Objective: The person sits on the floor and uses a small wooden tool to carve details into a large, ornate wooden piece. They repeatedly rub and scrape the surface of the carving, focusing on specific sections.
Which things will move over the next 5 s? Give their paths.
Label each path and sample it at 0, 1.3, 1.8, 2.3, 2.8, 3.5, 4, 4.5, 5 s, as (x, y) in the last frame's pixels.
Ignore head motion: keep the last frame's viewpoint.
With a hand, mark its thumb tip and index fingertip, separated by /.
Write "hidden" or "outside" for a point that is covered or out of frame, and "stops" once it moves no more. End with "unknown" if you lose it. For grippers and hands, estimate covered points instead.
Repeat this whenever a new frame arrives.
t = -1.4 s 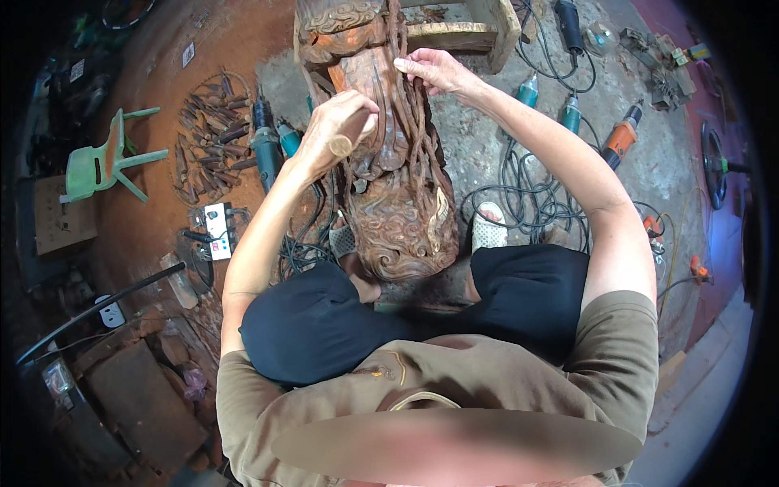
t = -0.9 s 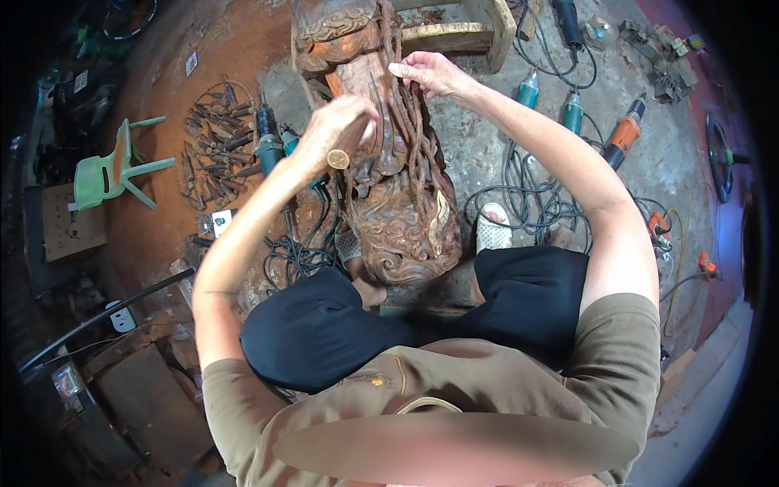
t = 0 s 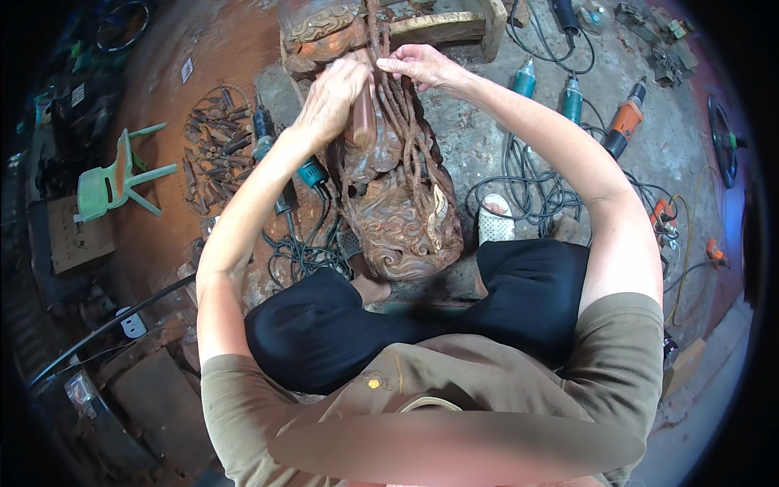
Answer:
wooden-handled carving tool: (363, 114) (323, 158) (330, 165) (343, 166) (350, 171) (334, 170) (324, 156) (319, 151) (308, 122)
left hand: (361, 86)/(366, 81) (354, 141)/(352, 133) (351, 141)/(354, 133) (357, 144)/(361, 134) (360, 143)/(362, 133) (359, 147)/(360, 142) (354, 135)/(353, 129) (349, 124)/(351, 119) (338, 95)/(335, 88)

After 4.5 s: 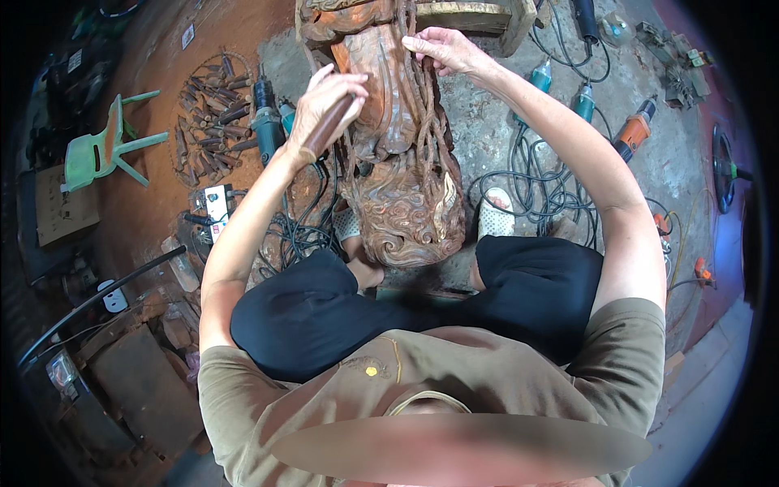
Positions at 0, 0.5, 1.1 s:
wooden-handled carving tool: (327, 125) (319, 93) (329, 115)
left hand: (362, 100)/(365, 95) (354, 69)/(352, 61) (360, 90)/(359, 85)

